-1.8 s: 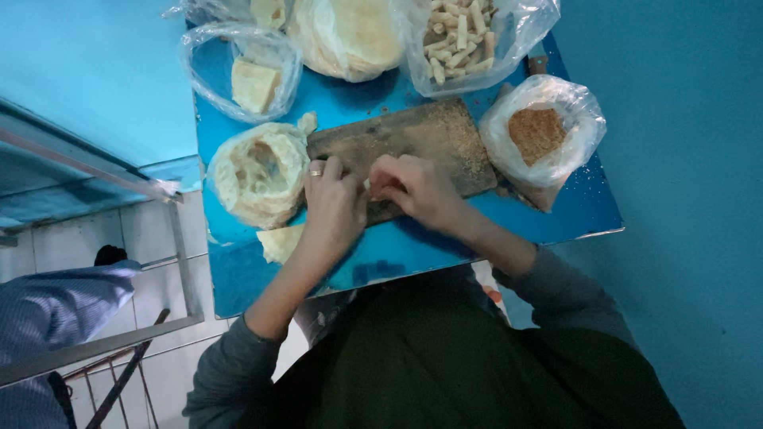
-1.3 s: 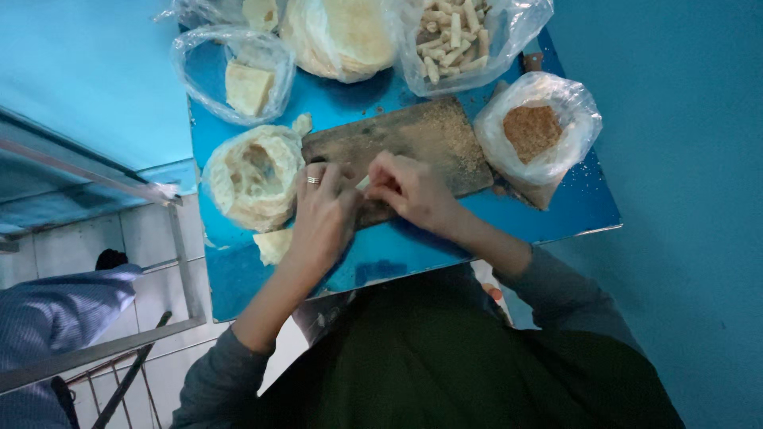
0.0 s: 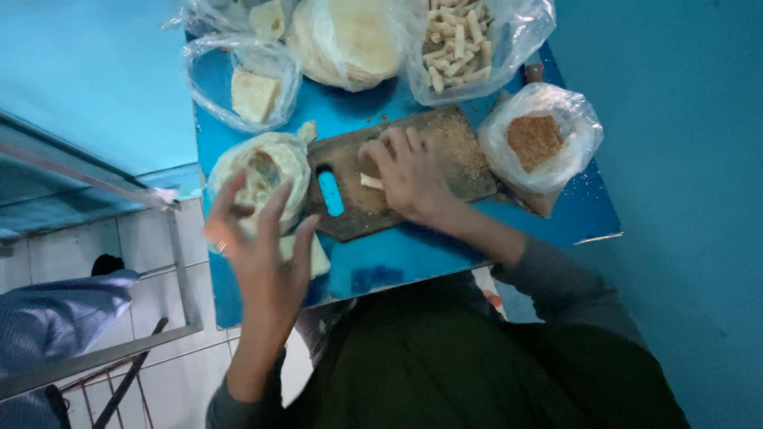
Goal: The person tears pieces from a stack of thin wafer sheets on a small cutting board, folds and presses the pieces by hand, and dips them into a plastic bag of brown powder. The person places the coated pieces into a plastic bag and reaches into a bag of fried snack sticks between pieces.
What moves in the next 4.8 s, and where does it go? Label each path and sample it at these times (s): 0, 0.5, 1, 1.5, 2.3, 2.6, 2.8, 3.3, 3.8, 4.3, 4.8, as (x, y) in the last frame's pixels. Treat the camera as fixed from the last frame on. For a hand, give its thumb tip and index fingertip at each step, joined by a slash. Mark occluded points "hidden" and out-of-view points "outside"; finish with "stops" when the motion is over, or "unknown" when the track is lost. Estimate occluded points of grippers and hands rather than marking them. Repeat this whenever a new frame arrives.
left hand: (312, 222)/(287, 184) (273, 267)/(258, 258) (366, 223)/(361, 201) (361, 225)/(362, 204) (362, 227)/(361, 202) (361, 223)/(364, 202) (353, 223)/(358, 197) (347, 212)/(356, 188) (354, 200)/(355, 173) (355, 192)/(360, 174) (356, 195)/(358, 190)
right hand: (375, 175)/(364, 155) (372, 193)/(368, 174) (371, 194)/(356, 179) (370, 172)/(334, 136) (362, 164)/(345, 172) (407, 187)/(366, 182) (402, 184)/(371, 166) (385, 206)/(366, 161) (375, 204)/(361, 163) (374, 193)/(368, 139) (376, 185)/(368, 154)

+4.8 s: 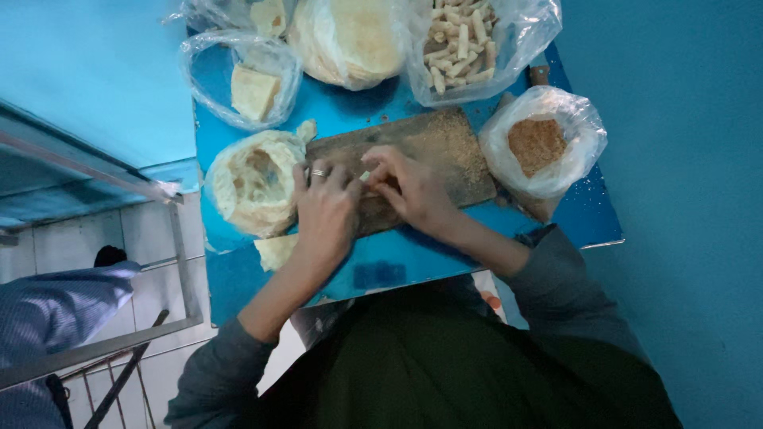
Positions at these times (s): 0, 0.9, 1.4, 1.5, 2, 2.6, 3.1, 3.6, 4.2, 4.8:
small rolled wafer piece: (365, 176) (366, 177) (369, 177) (368, 175) (362, 174) (405, 111) (465, 35) hidden hidden hidden
small stack of cut wafer sheets: (275, 251) (275, 251) (275, 251) (275, 251) (275, 251) (275, 251) (312, 257) (350, 245) (378, 154) (441, 184)
left hand: (356, 194)/(358, 189) (353, 190)/(352, 170) (359, 176)/(349, 154) (346, 158)/(342, 138) (272, 211)/(253, 191) (267, 263)/(245, 256) (299, 262)/(284, 257) (318, 267)/(285, 244) (353, 240)/(334, 212) (367, 233)/(354, 203)
right hand: (376, 185)/(369, 154) (375, 191)/(374, 164) (376, 173)/(372, 142) (377, 166)/(373, 133) (375, 182)/(363, 154) (425, 110)/(429, 68) (478, 33)/outside (336, 238)/(320, 184) (370, 148)/(357, 100) (435, 189)/(426, 159)

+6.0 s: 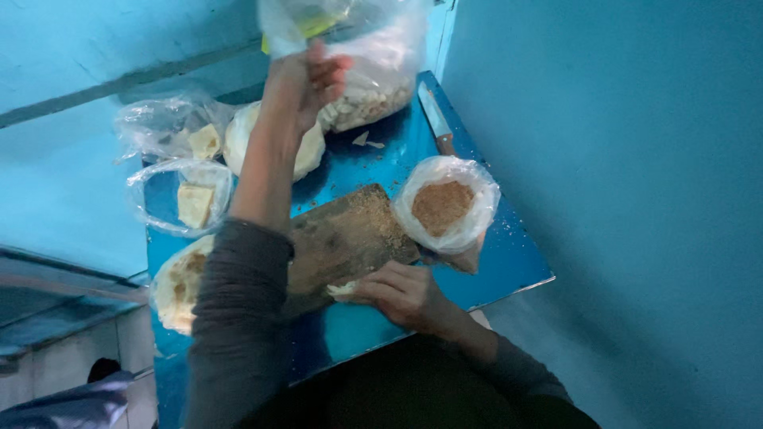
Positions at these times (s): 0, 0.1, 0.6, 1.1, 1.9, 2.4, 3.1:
small stack of cut wafer sheets: (347, 291) (349, 288) (348, 286) (351, 299) (368, 225) (319, 291) (326, 317)
clear plastic bag of snack sticks: (355, 66) (350, 69) (351, 100) (352, 101) (330, 122) stops
left hand: (321, 31)/(338, 45) (303, 49)/(322, 62) (348, 164)/(333, 186) (361, 163)/(359, 151) (247, 297)/(233, 262) (313, 295)/(324, 284) (331, 329)/(321, 305)
right hand: (365, 295)/(363, 288) (365, 294)/(364, 285) (372, 288)/(364, 281) (373, 298)/(367, 289) (373, 229)/(368, 200) (328, 284)/(319, 256) (350, 307)/(346, 288)

